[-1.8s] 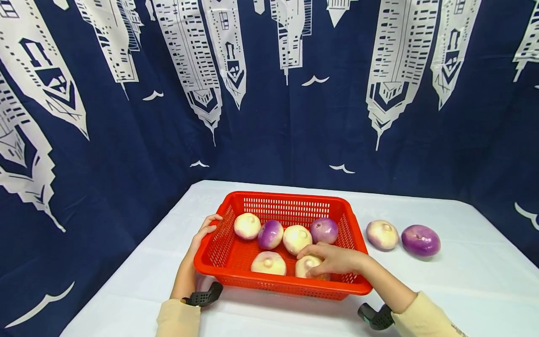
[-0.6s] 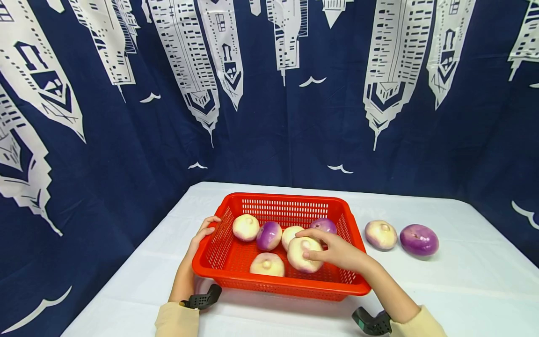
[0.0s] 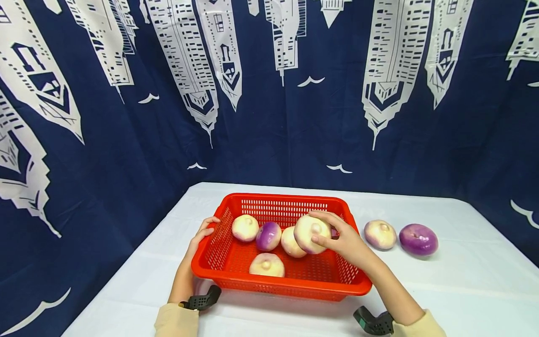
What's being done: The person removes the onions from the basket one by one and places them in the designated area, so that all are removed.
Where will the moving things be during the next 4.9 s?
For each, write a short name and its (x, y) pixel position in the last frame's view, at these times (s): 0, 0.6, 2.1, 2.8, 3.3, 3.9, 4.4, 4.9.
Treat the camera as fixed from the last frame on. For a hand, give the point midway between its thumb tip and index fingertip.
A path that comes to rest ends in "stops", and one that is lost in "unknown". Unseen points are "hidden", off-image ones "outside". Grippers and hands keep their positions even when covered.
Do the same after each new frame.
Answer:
cream onion with purple base: (312, 233) (348, 211) (467, 210) (468, 240) (459, 248) stops
right hand: (317, 225) (354, 203) (480, 207) (483, 233) (474, 241) (482, 243) (485, 224) (460, 202)

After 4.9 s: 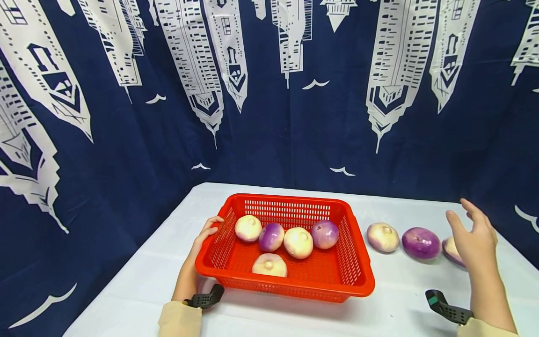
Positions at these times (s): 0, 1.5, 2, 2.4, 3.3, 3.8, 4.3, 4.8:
right hand: (463, 206) (383, 199) (357, 210) (346, 217) (325, 225) (324, 229) (324, 235) (324, 236)

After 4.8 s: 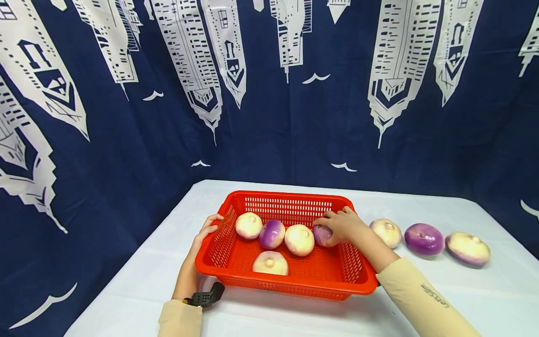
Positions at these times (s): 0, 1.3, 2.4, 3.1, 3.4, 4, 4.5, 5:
purple onion: (326, 232) (321, 218) (332, 220) (359, 226) (377, 227) (403, 247) (398, 256) (398, 258)
right hand: (326, 233) (320, 221) (334, 222) (362, 228) (380, 229) (408, 241) (402, 248) (401, 251)

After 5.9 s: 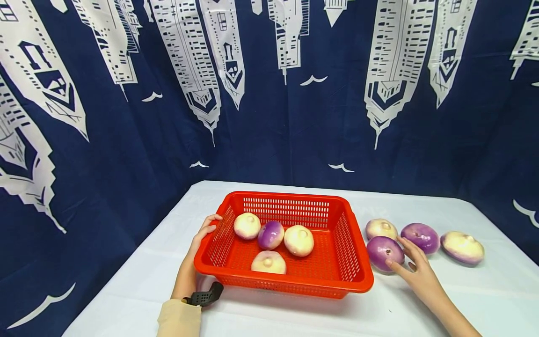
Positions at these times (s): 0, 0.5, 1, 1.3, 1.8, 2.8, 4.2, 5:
right hand: (399, 247) (401, 243) (397, 240) (391, 238) (377, 234) (320, 230) (273, 249) (272, 259)

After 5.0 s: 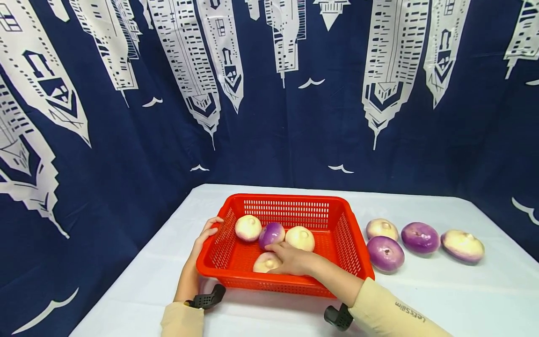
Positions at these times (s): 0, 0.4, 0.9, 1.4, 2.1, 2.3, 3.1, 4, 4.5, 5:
cream onion with pink tinge: (269, 266) (269, 266) (271, 266) (270, 257) (268, 229) (273, 222) (323, 208) (401, 222) (427, 241) (427, 259)
right hand: (272, 260) (270, 264) (272, 264) (270, 253) (271, 224) (275, 219) (328, 204) (410, 216) (436, 232) (435, 247)

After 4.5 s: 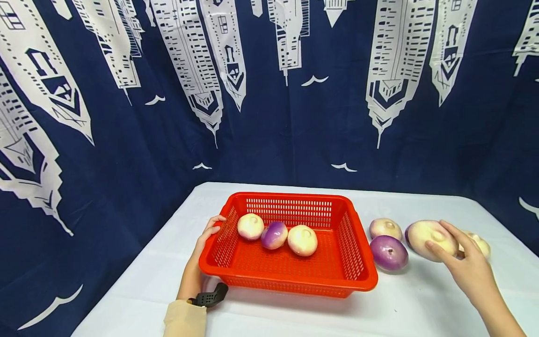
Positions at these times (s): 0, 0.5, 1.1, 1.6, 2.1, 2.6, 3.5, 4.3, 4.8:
cream onion with pink tinge: (432, 241) (432, 259) (430, 263) stops
right hand: (441, 232) (440, 246) (438, 249) (439, 249) (447, 244) (453, 240) unknown

